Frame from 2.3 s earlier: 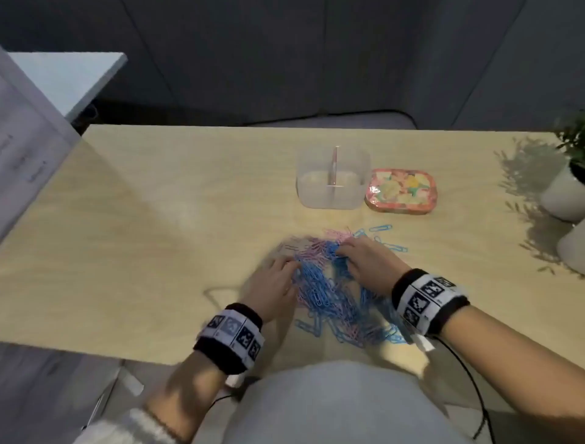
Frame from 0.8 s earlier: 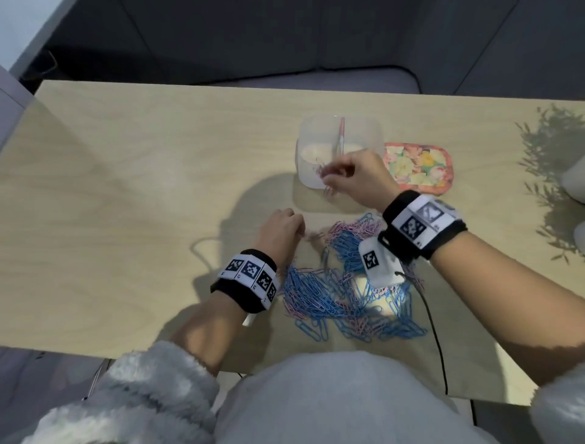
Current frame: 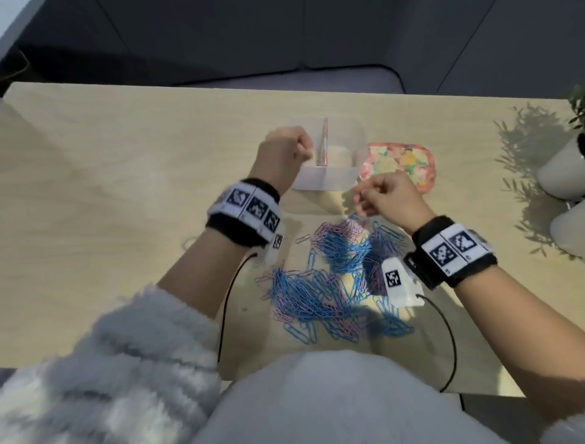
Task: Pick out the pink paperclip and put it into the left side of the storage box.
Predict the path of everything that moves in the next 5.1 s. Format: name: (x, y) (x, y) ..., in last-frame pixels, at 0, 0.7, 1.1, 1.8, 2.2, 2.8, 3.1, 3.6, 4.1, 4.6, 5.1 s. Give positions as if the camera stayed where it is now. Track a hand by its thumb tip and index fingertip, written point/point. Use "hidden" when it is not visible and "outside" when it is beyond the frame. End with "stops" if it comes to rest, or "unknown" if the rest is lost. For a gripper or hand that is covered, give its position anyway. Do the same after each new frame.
bunch of pink paperclips: (329, 229) (335, 229) (334, 231) (334, 155) (325, 150) hidden hidden hidden hidden hidden hidden
pink paperclip: hidden hidden hidden hidden hidden (323, 234) (327, 227) (334, 215) hidden hidden hidden
left hand: (305, 150)/(309, 151) (320, 251)/(324, 247) (323, 236)/(320, 225) (316, 226)/(316, 224) (312, 217)/(315, 215) (312, 198)/(308, 201) (313, 236)/(298, 232) (298, 241)/(303, 237) (305, 212)/(308, 215) (293, 174)/(300, 172) (287, 290)/(270, 282)
right hand: (366, 192)/(356, 195) (360, 242)/(349, 241) (353, 230)/(351, 223) (336, 160)/(337, 156) (339, 138)/(321, 139) (328, 244)/(329, 238) (325, 236)/(325, 233) (332, 199)/(332, 203) (320, 134)/(321, 142) (317, 216)/(306, 217) (314, 263)/(311, 262)

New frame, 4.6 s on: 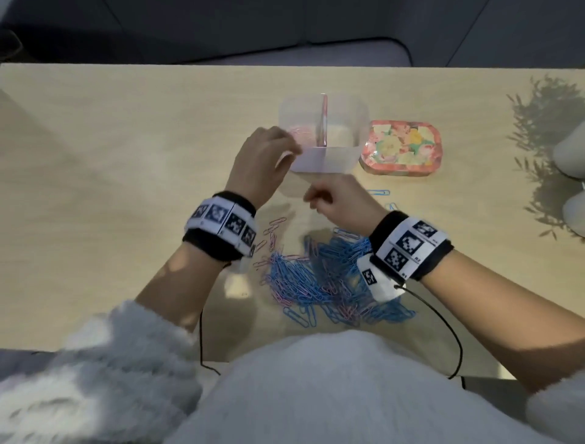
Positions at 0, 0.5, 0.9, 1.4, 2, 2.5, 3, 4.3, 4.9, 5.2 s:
small bunch of pink paperclips: (273, 229) (273, 229) (273, 229) (259, 242) (275, 229) (277, 227) (280, 229) hidden hidden hidden
linked blue paperclips: hidden hidden hidden (270, 257) (296, 229) (302, 230) (302, 230) hidden hidden hidden
left hand: (291, 156)/(298, 154) (286, 275)/(268, 267) (270, 269)/(267, 263) (254, 250)/(251, 230) (260, 231)/(259, 231) (263, 225)/(263, 224) (264, 223)/(265, 222) (317, 249)/(305, 237) (326, 226)/(322, 223) (322, 218)/(322, 219)
right hand: (316, 199)/(304, 200) (313, 247)/(311, 247) (285, 211)/(284, 212) (275, 236)/(269, 233) (316, 217)/(316, 216) (331, 182)/(328, 185) (310, 175)/(305, 178) (362, 241)/(358, 239) (340, 221)/(337, 219) (370, 205)/(363, 202)

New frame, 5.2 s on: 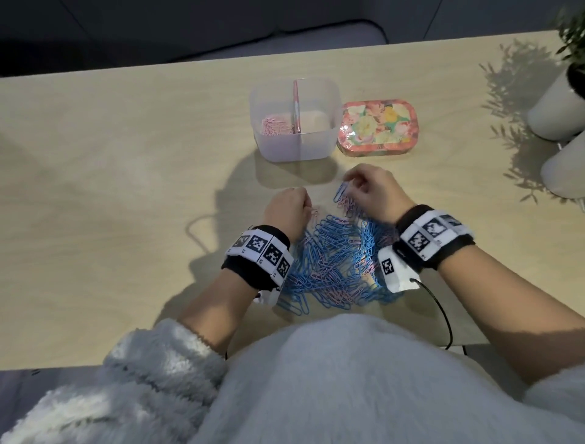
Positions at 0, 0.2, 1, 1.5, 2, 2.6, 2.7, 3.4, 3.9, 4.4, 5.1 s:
left hand: (304, 206)/(305, 207) (305, 199)/(307, 198) (319, 202)/(312, 201) (352, 215)/(342, 213) (323, 211)/(326, 214) (278, 194)/(280, 199) (263, 198)/(267, 199) (227, 207)/(228, 218) (255, 244)/(242, 228) (253, 233)/(244, 228) (264, 154)/(258, 158)
right hand: (351, 188)/(344, 185) (386, 178)/(379, 187) (367, 188)/(374, 195) (375, 165)/(382, 186) (348, 199)/(357, 203) (347, 183)/(354, 201) (335, 202)/(352, 207) (279, 114)/(277, 119) (263, 229)/(268, 222) (269, 232)/(258, 240) (286, 256)/(284, 255)

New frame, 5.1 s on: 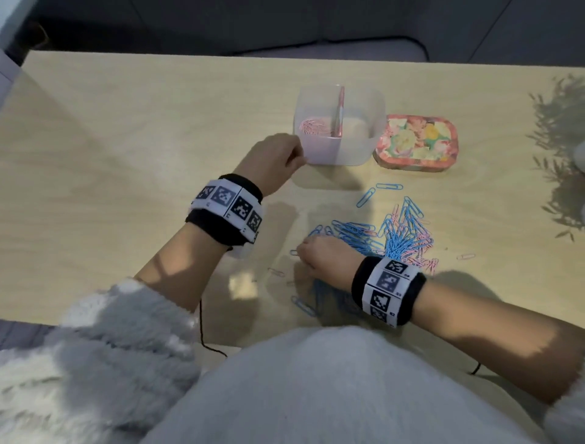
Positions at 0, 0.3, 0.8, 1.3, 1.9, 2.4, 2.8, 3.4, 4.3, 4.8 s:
pink paperclip: hidden hidden (298, 281) (298, 281) (298, 281) (301, 279) (286, 259) (291, 245) (298, 225) hidden
left hand: (304, 153)/(297, 156) (322, 114)/(319, 116) (308, 129)/(314, 132) (287, 273)/(280, 256) (285, 263)/(285, 258) (289, 266)/(287, 263) (295, 249)/(298, 247) (319, 248)/(312, 247) (286, 219)/(285, 223) (310, 117)/(319, 121)
right hand: (308, 256)/(306, 255) (325, 244)/(326, 240) (348, 150)/(345, 147) (344, 117)/(321, 114) (367, 267)/(363, 272) (322, 273)/(321, 275) (352, 273)/(343, 270) (378, 226)/(370, 231) (364, 211)/(354, 209) (327, 218)/(327, 220)

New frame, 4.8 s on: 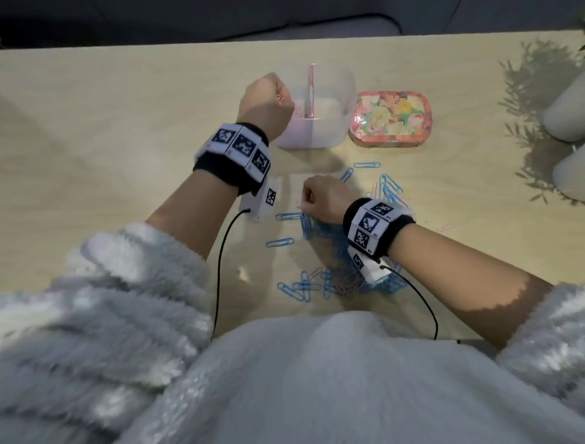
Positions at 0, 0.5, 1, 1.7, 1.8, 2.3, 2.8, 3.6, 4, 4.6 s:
small bunch of pink paperclips: hidden hidden hidden (349, 287) (346, 285) (372, 244) (389, 235) (415, 231) (428, 228) hidden
left hand: (279, 99)/(288, 102) (268, 109)/(284, 101) (305, 284)/(298, 262) (316, 273)/(314, 264) (314, 269)/(315, 265) (322, 241)/(332, 240) (327, 240)/(325, 236) (297, 210)/(311, 213) (364, 240)/(361, 254) (334, 231)/(331, 240)
right hand: (306, 202)/(307, 204) (309, 94)/(300, 92) (333, 238)/(326, 235) (354, 301)/(358, 286) (357, 301)/(360, 290) (371, 249)/(373, 251) (394, 231)/(392, 225) (373, 226)/(369, 226) (422, 217)/(413, 210) (395, 184)/(382, 188)

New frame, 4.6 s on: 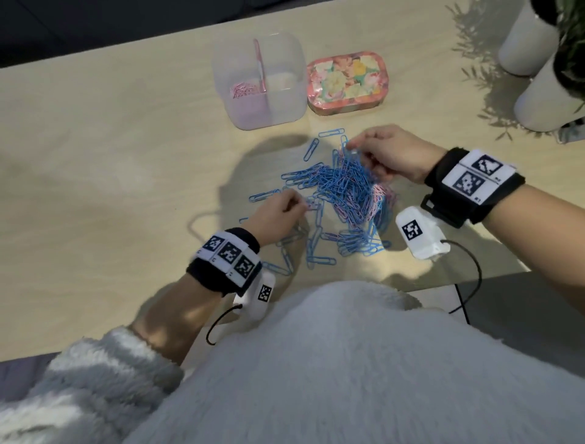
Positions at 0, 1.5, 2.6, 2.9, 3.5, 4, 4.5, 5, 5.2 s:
left hand: (307, 202)/(305, 211) (335, 215)/(329, 211) (285, 179)/(293, 179) (301, 156)/(303, 171) (292, 177)/(283, 170) (280, 163)/(278, 162) (311, 172)/(306, 173) (300, 167)/(299, 170) (307, 155)/(305, 160)
right hand: (358, 144)/(346, 151) (371, 200)/(366, 203) (325, 211)/(328, 209) (347, 200)/(345, 201) (373, 177)/(369, 178) (337, 215)/(336, 212) (376, 168)/(362, 166) (352, 179)/(354, 176) (361, 174)/(354, 174)

